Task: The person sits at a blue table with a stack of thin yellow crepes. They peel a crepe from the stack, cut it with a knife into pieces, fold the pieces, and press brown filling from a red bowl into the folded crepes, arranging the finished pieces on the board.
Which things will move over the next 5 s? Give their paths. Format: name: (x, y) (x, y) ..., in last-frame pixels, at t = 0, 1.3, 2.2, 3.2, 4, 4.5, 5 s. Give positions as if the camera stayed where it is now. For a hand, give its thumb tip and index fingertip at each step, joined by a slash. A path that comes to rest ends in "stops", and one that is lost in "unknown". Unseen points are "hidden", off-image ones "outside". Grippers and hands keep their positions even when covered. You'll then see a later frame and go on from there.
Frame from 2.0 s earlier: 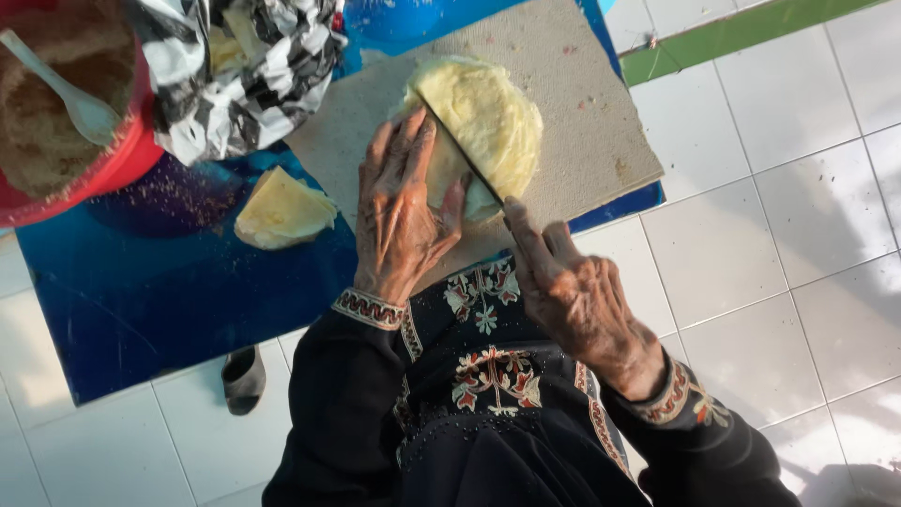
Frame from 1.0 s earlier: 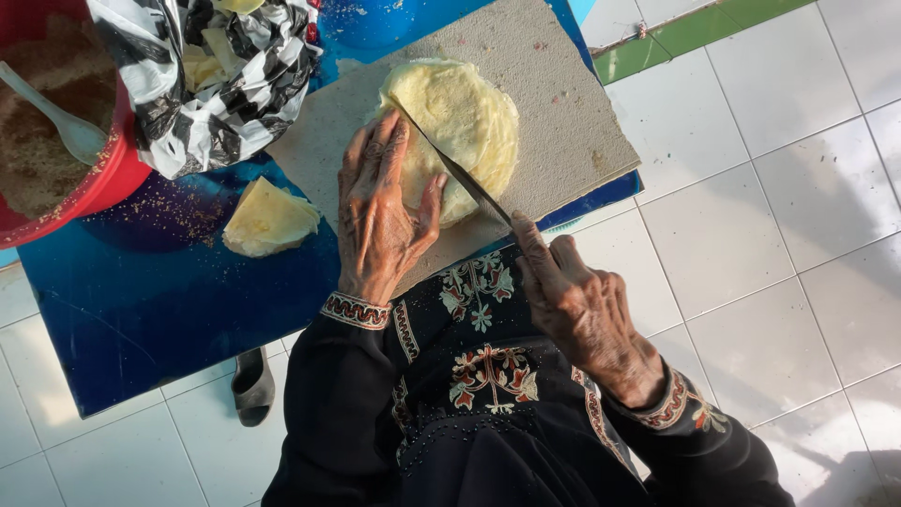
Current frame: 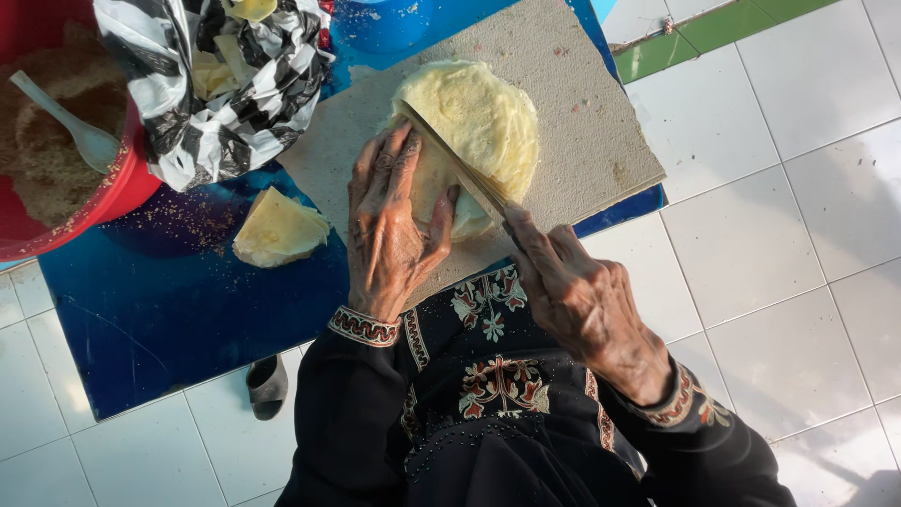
kitchen knife with dark handle: (481, 189) (498, 203) (502, 118) (481, 98) (480, 161) (470, 164) (495, 191)
left hand: (444, 200)/(412, 134) (453, 188)/(420, 130) (460, 184)/(423, 129) (463, 190)/(424, 127) (462, 194)/(430, 143) (458, 193)/(427, 138) (458, 193)/(422, 137)
right hand: (524, 260)/(515, 199) (543, 266)/(525, 212) (524, 191)/(535, 135) (545, 129)/(540, 100) (529, 212)/(511, 167) (525, 226)/(502, 175) (544, 255)/(525, 203)

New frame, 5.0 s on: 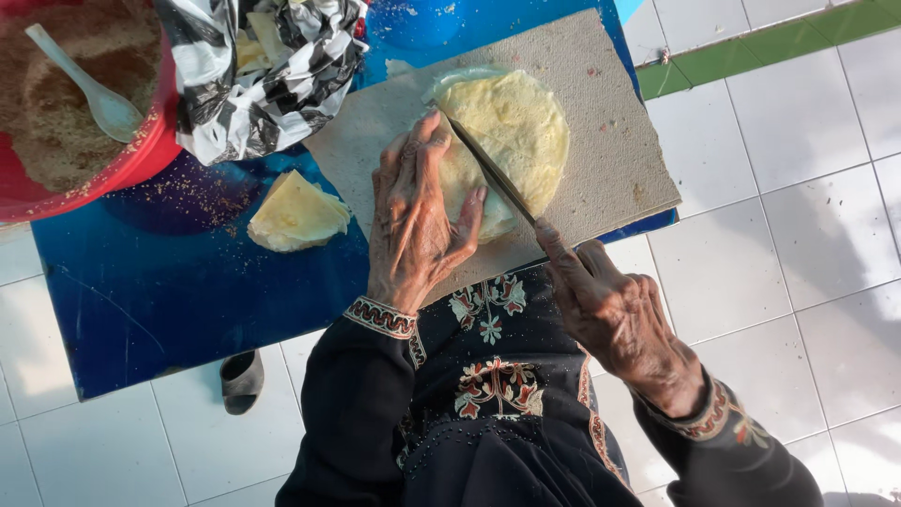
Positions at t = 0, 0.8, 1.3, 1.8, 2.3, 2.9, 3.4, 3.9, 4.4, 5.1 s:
kitchen knife with dark handle: (512, 197) (535, 246) (530, 230) (528, 232) (527, 233) (526, 233) (524, 234) (522, 235) (524, 239) (525, 231)
cut yellow crepe wedge: hidden (437, 180) (438, 186) (431, 177) (444, 199) (443, 195) (426, 191) (435, 210) (427, 198) (421, 196)
left hand: (473, 196)/(445, 138) (447, 183)/(406, 110) (428, 181)/(422, 171) (446, 226)/(443, 217) (440, 162)/(429, 139) (437, 151)/(425, 145) (387, 128)/(383, 114) (411, 163)/(418, 154) (396, 142)/(388, 105) (415, 151)/(387, 127)
right hand: (554, 264)/(542, 212) (591, 338)/(587, 289) (579, 316)/(578, 262) (574, 320)/(573, 265) (574, 320)/(575, 267) (571, 324)/(574, 268) (570, 328)/(573, 269) (568, 328)/(571, 269) (569, 331)/(574, 270) (569, 307)/(572, 249)

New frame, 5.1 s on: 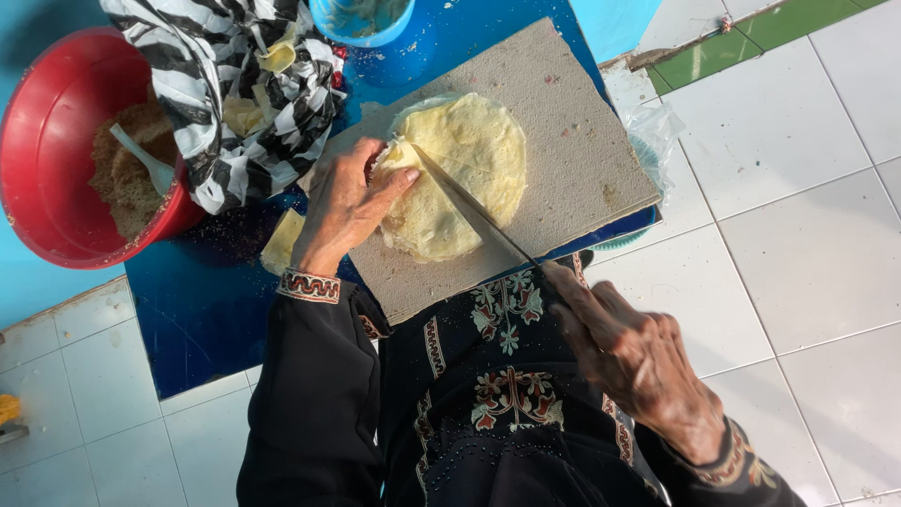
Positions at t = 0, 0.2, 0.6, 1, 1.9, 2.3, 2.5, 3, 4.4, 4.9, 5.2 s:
kitchen knife with dark handle: (507, 239) (495, 228) (491, 230) (475, 220) (471, 215) (474, 219) (478, 234) (471, 230) (491, 254) (458, 279) (456, 282)
cut yellow crepe wedge: (424, 214) (421, 215) (416, 220) (418, 221) (419, 220) (415, 225) (415, 228) (409, 235) (397, 258) (378, 278) (375, 293)
left hand: (415, 173)/(390, 155) (408, 176)/(382, 172) (404, 184)/(388, 174) (409, 183)/(394, 161) (412, 180)/(390, 152) (409, 183)/(396, 163) (405, 189)/(394, 172) (409, 190)/(389, 175) (392, 260)/(336, 236) (392, 273)/(328, 234) (400, 274)/(358, 246)
right hand: (560, 313)/(553, 254) (552, 291)/(540, 237) (544, 302)/(532, 239) (513, 267)/(497, 213) (524, 276)/(500, 222) (522, 271)/(506, 223) (526, 295)/(505, 237) (525, 294)/(506, 239) (537, 323)/(530, 275) (509, 345)/(488, 289) (501, 343)/(486, 290)

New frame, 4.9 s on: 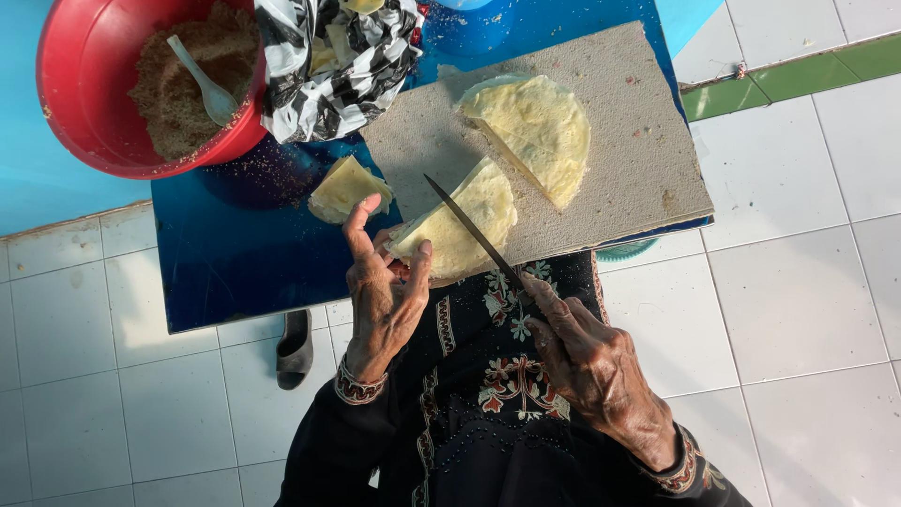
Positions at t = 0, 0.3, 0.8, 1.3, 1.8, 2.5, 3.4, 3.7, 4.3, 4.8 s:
kitchen knife with dark handle: (498, 259) (495, 262) (496, 262) (499, 267) (496, 265) (493, 267) (509, 273) (534, 296) (530, 291) (525, 296)
left hand: (429, 244)/(371, 195) (438, 246)/(405, 210) (450, 246)/(435, 216) (464, 250)/(449, 218) (465, 256)/(454, 229) (464, 253)/(453, 230) (467, 238)/(454, 220) (469, 236)/(453, 216) (464, 237)/(433, 204) (455, 244)/(436, 237)
right hand: (538, 331)/(530, 272) (529, 328)/(528, 274) (535, 334)/(531, 278) (535, 340)/(529, 283) (537, 336)/(525, 284) (530, 331)/(518, 279) (548, 333)/(536, 287) (575, 376)/(572, 326) (571, 363)/(563, 316) (568, 378)/(565, 327)

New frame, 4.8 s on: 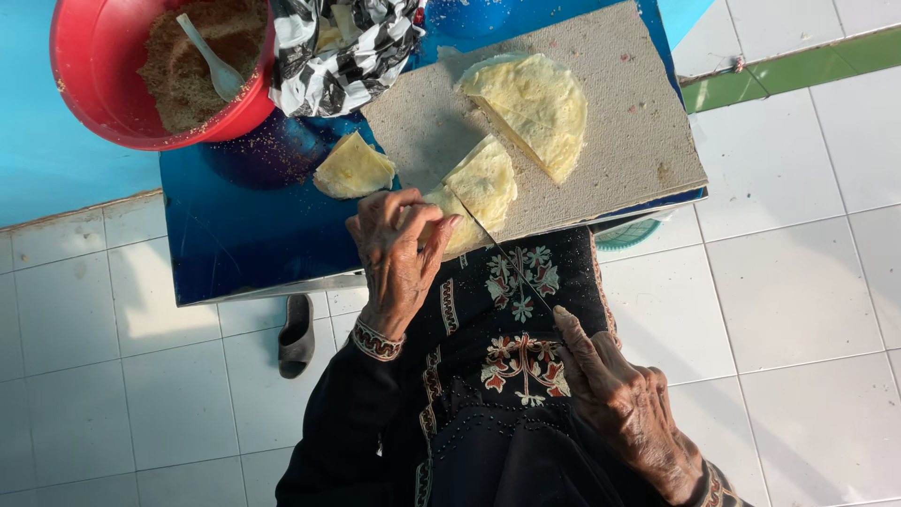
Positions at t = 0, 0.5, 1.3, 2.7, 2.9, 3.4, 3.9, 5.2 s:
kitchen knife with dark handle: (524, 276) (519, 277) (529, 283) (572, 311) (572, 307) (572, 311) (576, 312) (645, 291)
cut yellow crepe wedge: (448, 225) (442, 224) (417, 231) (478, 183) (484, 178) (353, 177) (345, 165) (339, 150)
cut yellow crepe wedge: (486, 180) (486, 180) (486, 180) (489, 195) (494, 192) (359, 185) (351, 173) (340, 155)
left hand: (455, 225)/(437, 218) (442, 236)/(407, 206) (411, 234)/(396, 218) (489, 204)/(449, 173) (498, 199)/(459, 170) (349, 183)/(350, 146) (325, 147)/(315, 111) (502, 118)/(487, 84)
right hand: (566, 355)/(563, 304) (561, 357)/(557, 306) (569, 362)/(562, 304) (609, 384)/(610, 339) (609, 377)/(613, 335) (621, 384)/(621, 344) (624, 390)/(627, 349) (642, 366)/(653, 339)

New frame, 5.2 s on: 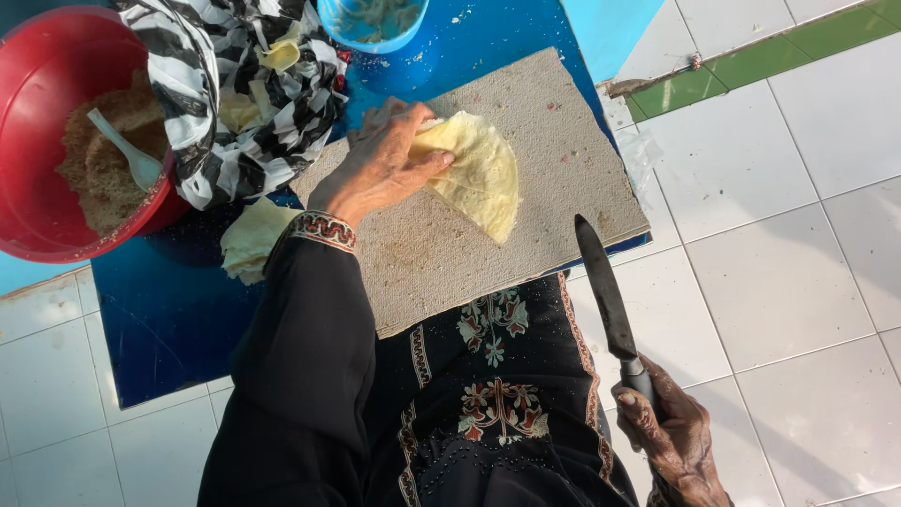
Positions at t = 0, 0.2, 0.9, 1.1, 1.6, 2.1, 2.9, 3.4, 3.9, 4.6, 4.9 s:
kitchen knife with dark handle: (614, 318) (618, 317) (616, 315) (618, 313) (611, 290) (510, 147) (492, 145) (492, 145) (492, 145) (514, 159) (550, 221)
stack of thin yellow crepes: (470, 169) (471, 172) (479, 177) (480, 178) (435, 195) (427, 223) (429, 225) (423, 224) (423, 228) (437, 224) (435, 226)
left hand: (448, 160)/(430, 127) (455, 158)/(432, 126) (462, 169)/(443, 130) (465, 172)/(446, 137) (420, 194)/(390, 174) (387, 257)/(394, 224) (384, 229)/(391, 210) (403, 255)/(385, 195) (399, 247)/(393, 206) (412, 244)/(395, 215) (404, 256)/(417, 228)
right hand: (621, 394)/(632, 360) (625, 391)/(632, 357) (624, 387)/(634, 354) (625, 386)/(636, 353) (621, 374)/(635, 330) (537, 196)/(551, 153) (469, 196)/(471, 185) (469, 195)/(469, 183) (470, 212)/(468, 199) (556, 203)/(549, 157) (584, 281)/(580, 240)

